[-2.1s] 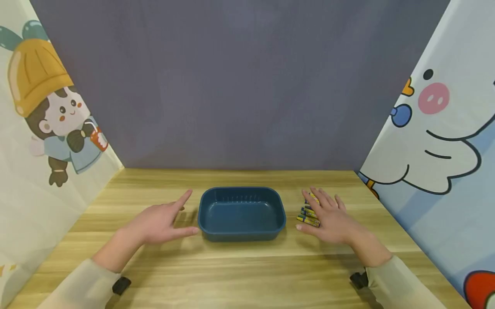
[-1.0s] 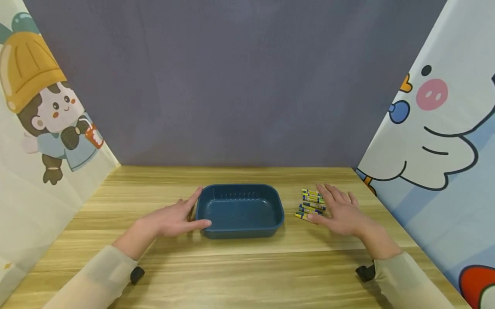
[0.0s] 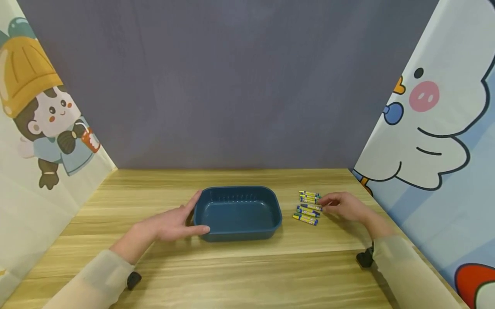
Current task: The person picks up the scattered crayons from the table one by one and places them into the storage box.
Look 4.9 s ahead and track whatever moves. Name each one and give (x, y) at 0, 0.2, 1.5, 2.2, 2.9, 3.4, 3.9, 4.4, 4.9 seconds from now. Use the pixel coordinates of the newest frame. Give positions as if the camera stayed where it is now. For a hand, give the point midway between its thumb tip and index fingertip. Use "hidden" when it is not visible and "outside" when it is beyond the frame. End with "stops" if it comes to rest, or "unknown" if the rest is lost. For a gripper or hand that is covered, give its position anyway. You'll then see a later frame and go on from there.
dark blue crayon with yellow wrapper: (310, 206) (310, 206) (293, 187) (251, 185) (217, 196) (217, 208) stops
right hand: (323, 207) (320, 208) (300, 190) (257, 188) (223, 197) (222, 208) stops

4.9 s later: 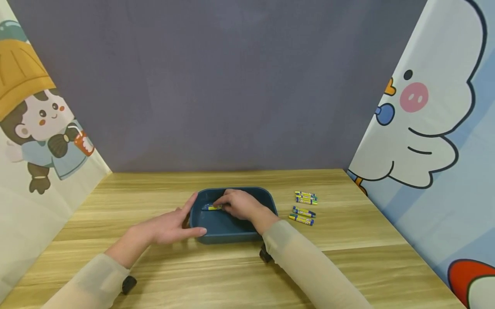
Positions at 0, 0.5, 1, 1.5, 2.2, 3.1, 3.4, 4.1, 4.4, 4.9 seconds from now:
blue crayon with yellow wrapper: (304, 210) (304, 210) (304, 210) (304, 210) (304, 209) (299, 199) (284, 192) (243, 196) (229, 201) (217, 205)
right hand: (218, 208) (218, 195) (270, 189) (305, 208) (311, 209) (303, 200) (289, 194) (247, 198) (232, 202) (220, 206)

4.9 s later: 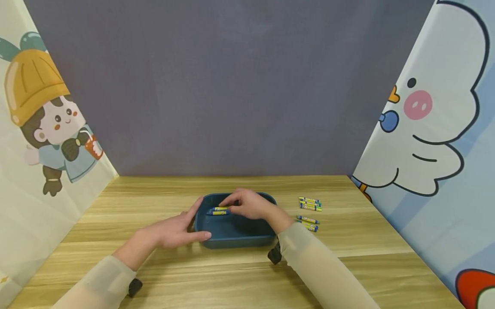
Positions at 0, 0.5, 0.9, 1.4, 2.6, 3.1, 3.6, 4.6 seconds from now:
blue crayon with yellow wrapper: (222, 209) (217, 217) stops
right hand: (225, 210) (218, 218) (219, 220) (220, 218) (219, 212) (244, 198) (290, 198) (311, 221)

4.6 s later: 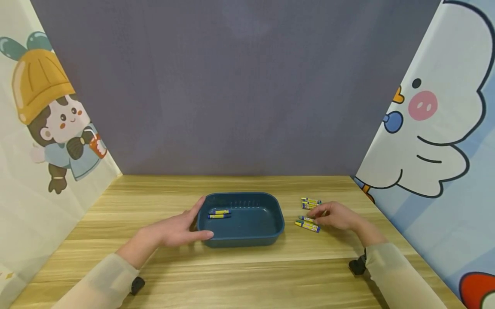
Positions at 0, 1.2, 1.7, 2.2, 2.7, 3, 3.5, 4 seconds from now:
gray crayon with yellow wrapper: (309, 220) (286, 198) (250, 201) (225, 211) (219, 217) stops
right hand: (313, 221) (289, 201) (253, 203) (229, 213) (220, 218) (220, 219) (219, 220) (222, 211)

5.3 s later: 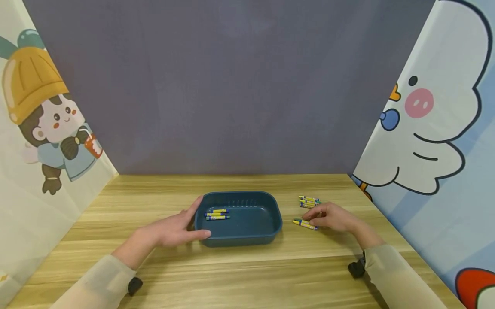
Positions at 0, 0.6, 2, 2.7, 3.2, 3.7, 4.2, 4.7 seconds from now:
green crayon with yellow wrapper: (306, 222) (310, 218) (238, 204) (214, 214) (216, 219) stops
right hand: (309, 223) (316, 221) (242, 205) (217, 216) (217, 220) (216, 223) (214, 218) (231, 204)

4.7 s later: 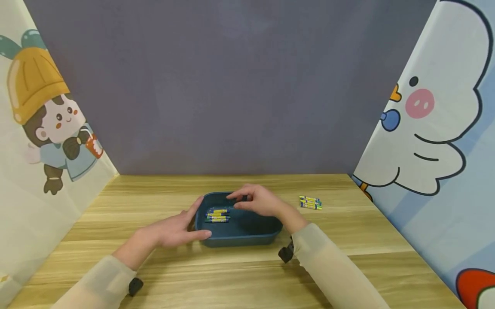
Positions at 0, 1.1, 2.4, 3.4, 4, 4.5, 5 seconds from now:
yellow crayon with yellow wrapper: hidden (306, 224) (303, 210) (233, 213) (215, 219) (216, 224) (216, 224)
right hand: (232, 204) (308, 225) (306, 213) (238, 214) (217, 221) (218, 226) (218, 226)

